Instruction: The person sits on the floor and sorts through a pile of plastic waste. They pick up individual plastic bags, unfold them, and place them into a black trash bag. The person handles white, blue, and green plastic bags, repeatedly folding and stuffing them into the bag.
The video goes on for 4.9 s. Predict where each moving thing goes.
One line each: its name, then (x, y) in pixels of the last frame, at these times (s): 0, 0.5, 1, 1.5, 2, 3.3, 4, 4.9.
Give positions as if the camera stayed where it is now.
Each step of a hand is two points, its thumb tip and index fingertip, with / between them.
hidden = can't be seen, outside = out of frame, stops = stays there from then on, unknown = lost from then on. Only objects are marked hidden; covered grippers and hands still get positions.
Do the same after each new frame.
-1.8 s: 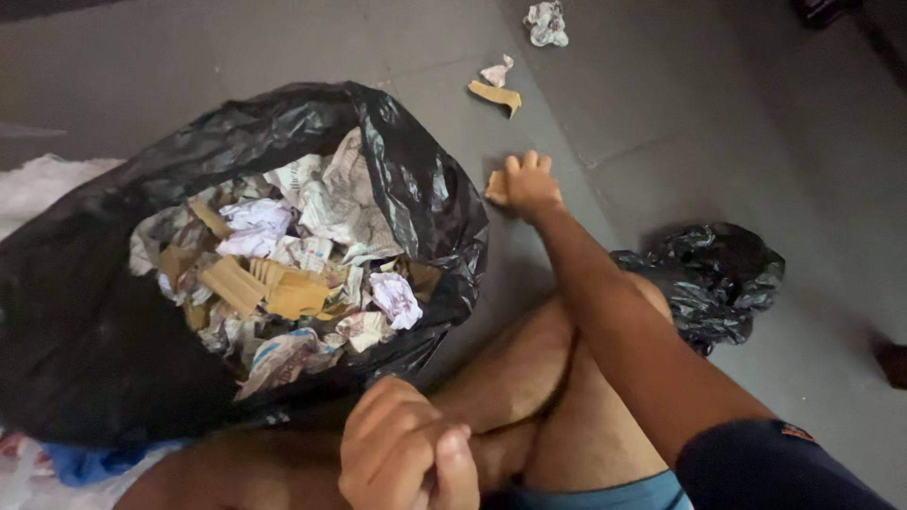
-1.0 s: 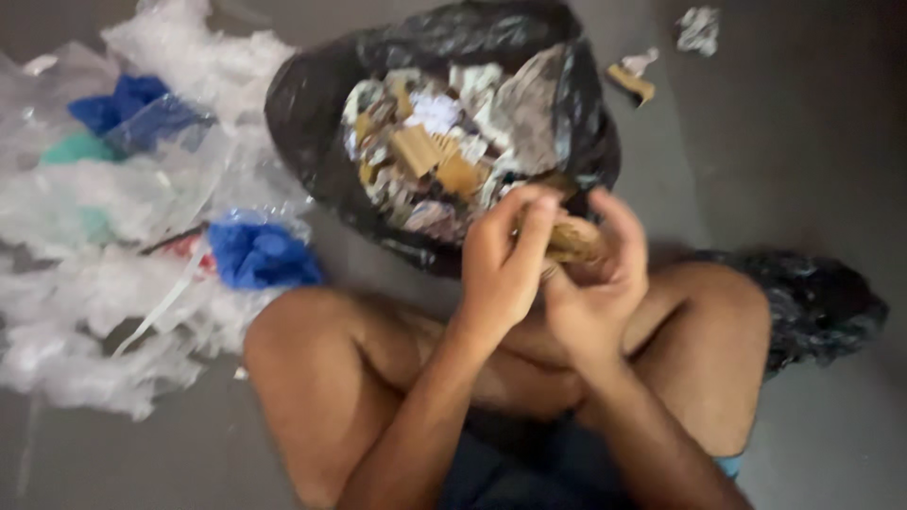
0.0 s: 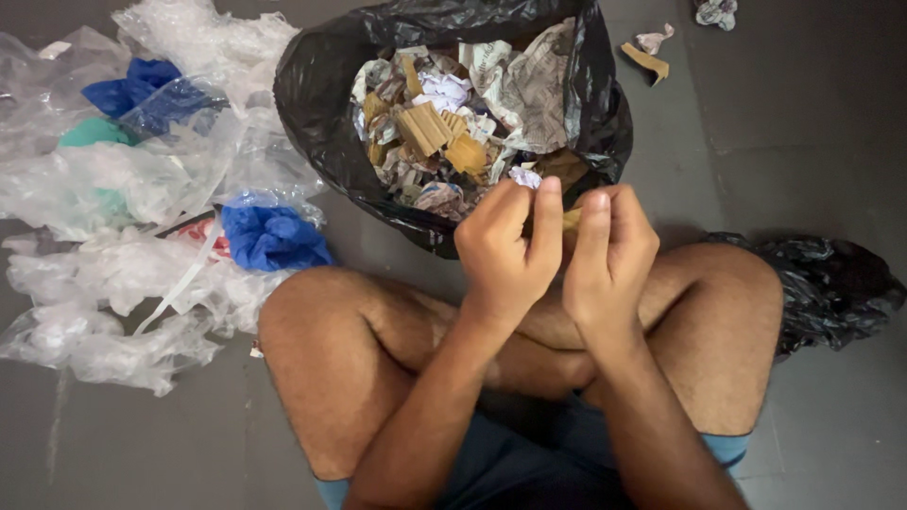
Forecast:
black trash bag filled with paper: (456, 120) (456, 120) (456, 120) (456, 120) (460, 125) (462, 119) (464, 118) (503, 117)
brown cardboard piece: (570, 222) (549, 227) (528, 233) (472, 131) (486, 142) hidden (516, 136) (516, 136)
cardboard strip with small paper scrap: (646, 57) (646, 57) (646, 57) (646, 57) (646, 57) (646, 57) (646, 57) (642, 106)
left hand: (552, 183)/(536, 223) (570, 203)/(542, 252) (500, 192)/(484, 199) (437, 156)/(406, 142) (367, 169)/(351, 208) (363, 138)/(381, 170) (366, 173)/(361, 212) (398, 141)/(396, 158)
right hand: (599, 194)/(581, 220) (595, 196)/(583, 245) (536, 232)/(517, 207) (464, 157)/(457, 104) (469, 186)/(480, 118) (438, 164)/(445, 130) (699, 57)/(695, 57) (641, 93)/(648, 98)

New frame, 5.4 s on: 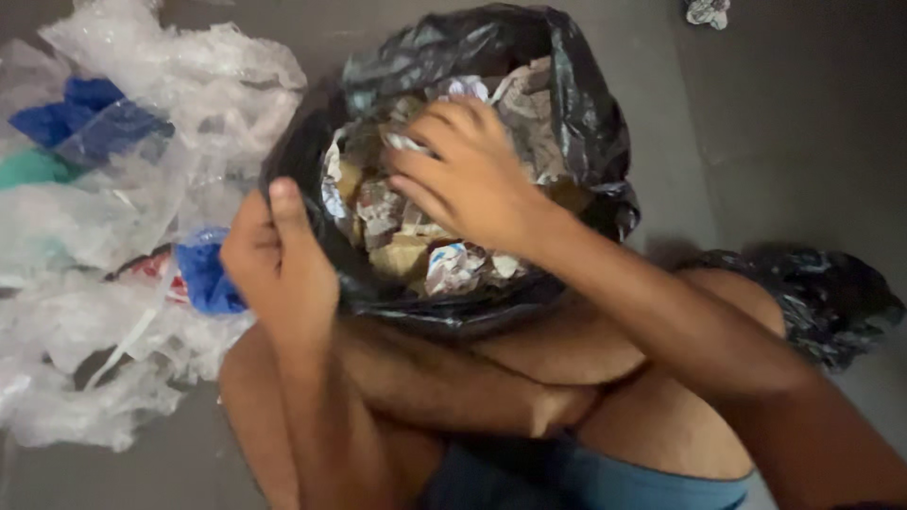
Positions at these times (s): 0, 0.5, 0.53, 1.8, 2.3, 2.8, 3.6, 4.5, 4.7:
black trash bag filled with paper: (453, 170) (424, 230) (426, 228) (432, 188) (464, 116) (421, 166) (445, 201) (608, 109) (767, 88)
crumpled newspaper ball: (707, 11) (707, 11) (707, 11) (641, 67) (750, 32) (431, 120) (428, 145) hidden hidden
left hand: (279, 185)/(303, 217) (318, 243)/(334, 244) (307, 243)/(328, 242) (278, 224)/(281, 206) (329, 207)/(332, 199) (329, 230)/(357, 257) (294, 230)/(295, 218) (431, 208)/(418, 194) (580, 167)/(516, 125)
right hand: (398, 189)/(395, 159) (412, 208)/(400, 178) (407, 216)/(393, 174) (624, 88)/(636, 79) (731, 28)/(756, 45) (418, 160)/(422, 130) (589, 99)/(664, 30) (776, 87)/(760, 124) outside/(886, 120)

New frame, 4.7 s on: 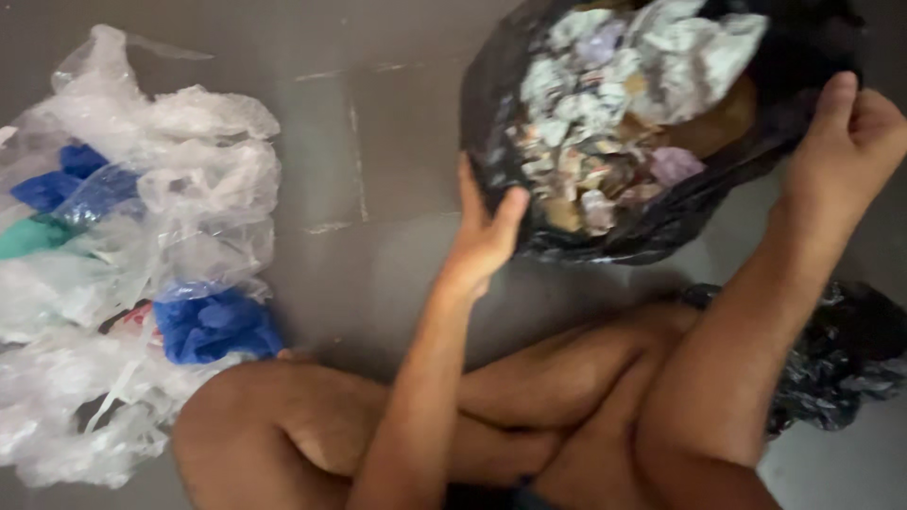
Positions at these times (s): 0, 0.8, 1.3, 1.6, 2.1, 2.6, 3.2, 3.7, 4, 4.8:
black trash bag filled with paper: (645, 120) (587, 311) stops
empty black trash bag: (836, 354) (836, 354) (894, 385) outside outside (302, 448) (252, 426) outside (309, 432) (327, 300)
left hand: (520, 193)/(466, 156) (395, 330)/(421, 305) (375, 466)/(384, 443) outside/(360, 365) (287, 407)/(260, 390) (231, 469)/(93, 385) (208, 398)/(202, 364) (348, 454)/(13, 487) (122, 335)/(116, 319) (192, 341)/(189, 349)
right hand: (837, 75)/(821, 126) (812, 231)/(843, 223) (885, 340)/(904, 321) (727, 290)/(687, 267) (624, 217)/(599, 170) (570, 189)/(563, 178) (340, 462)/(357, 399) (443, 263)/(414, 286) (466, 295)/(465, 242) (538, 205)/(519, 166)

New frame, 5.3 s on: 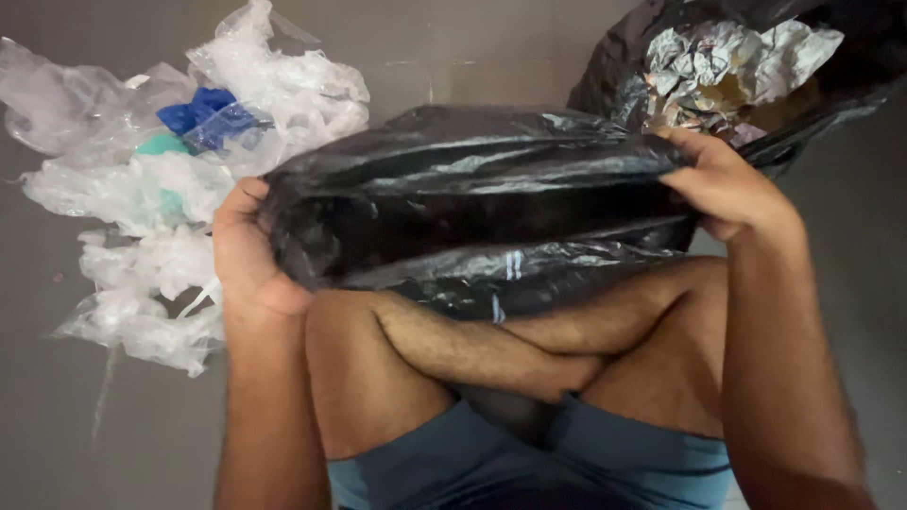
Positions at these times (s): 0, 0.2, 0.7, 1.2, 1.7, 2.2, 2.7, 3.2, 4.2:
empty black trash bag: (482, 213) (496, 238) (455, 233) (463, 190) (469, 189) (455, 183) (500, 186) (502, 185) (523, 216)
left hand: (265, 183)/(294, 170) (287, 197)/(286, 230) (221, 191)/(258, 163) (339, 237)/(322, 251) (335, 198)/(325, 162) (364, 187)/(387, 156) (306, 119)/(299, 147) (368, 112)/(383, 113) (424, 134)/(448, 148)
right hand: (654, 181)/(638, 162) (661, 200)/(647, 210) (665, 131)/(640, 151) (686, 164)/(643, 153) (642, 208)/(624, 191) (534, 196)/(602, 138) (707, 128)/(695, 149) (654, 138)/(626, 129) (454, 232)/(479, 197)

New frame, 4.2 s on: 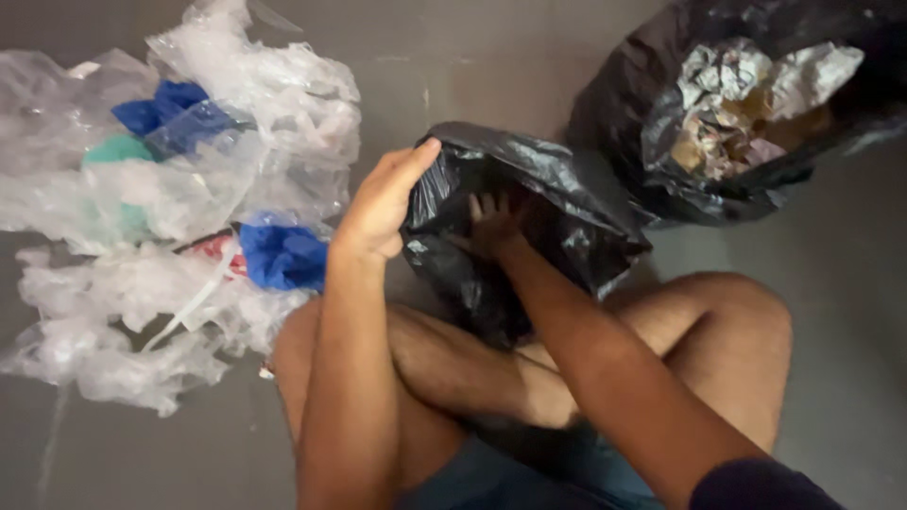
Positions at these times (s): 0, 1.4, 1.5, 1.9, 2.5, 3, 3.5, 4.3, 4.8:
empty black trash bag: (524, 227) (459, 214) (466, 217) (508, 229) (488, 236) (499, 228) (509, 212) (507, 199) (500, 217)
left hand: (429, 144)/(453, 159) (380, 154)/(351, 122) (364, 151)/(346, 124) (456, 166)/(443, 121) (407, 187)/(391, 184) (384, 165)/(382, 165) (434, 153)/(433, 149) (444, 130)/(453, 152) (431, 128)/(448, 146)
right hand: (445, 237)/(470, 199) (493, 248)/(491, 217) (515, 257)/(517, 234) (466, 243)/(454, 215) (465, 200)/(475, 191) (491, 192)/(502, 192) (475, 207)/(482, 177) (239, 394)/(211, 382) (138, 372)/(124, 367)

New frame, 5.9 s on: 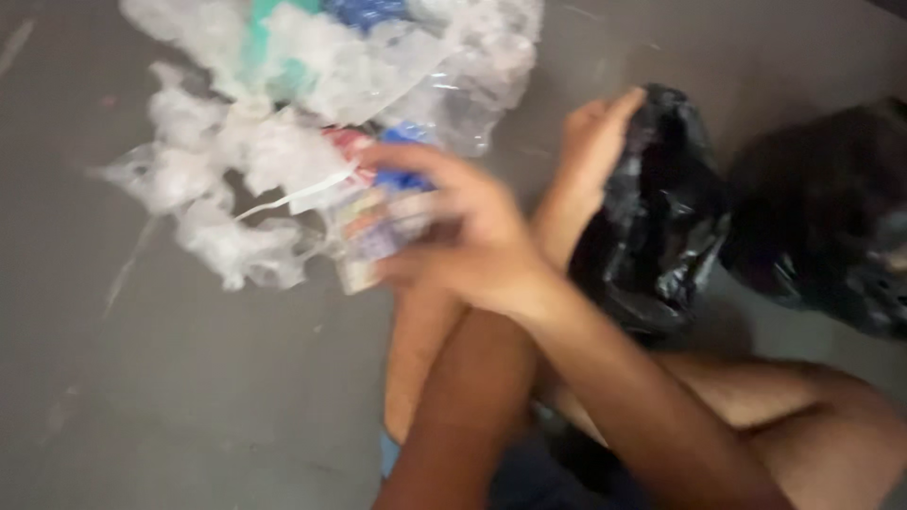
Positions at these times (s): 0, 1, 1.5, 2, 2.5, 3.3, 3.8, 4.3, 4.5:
empty black trash bag: (659, 210) (638, 212) (629, 213) (625, 213) (633, 221) (647, 221) (660, 222) (621, 257) (635, 213)
small printed paper scrap: (380, 234) outside hidden hidden hidden hidden hidden hidden hidden
translucent white plastic bag: (347, 227) (347, 227) (347, 227) (347, 227) (347, 227) (323, 211) (332, 213) (733, 198) (808, 243)
left hand: (624, 96)/(625, 114) (582, 91)/(591, 99) (573, 94)/(579, 101) (569, 91)/(575, 100) (585, 104)/(595, 113) (624, 110)/(629, 132) (643, 112)/(637, 138) (632, 114)/(619, 123) (626, 101)/(595, 97)
right hand: (378, 269)/(359, 170) outside outside outside outside (347, 214)/(338, 184) (343, 160)/(329, 154) (783, 174)/(743, 140) (849, 218)/(815, 187)

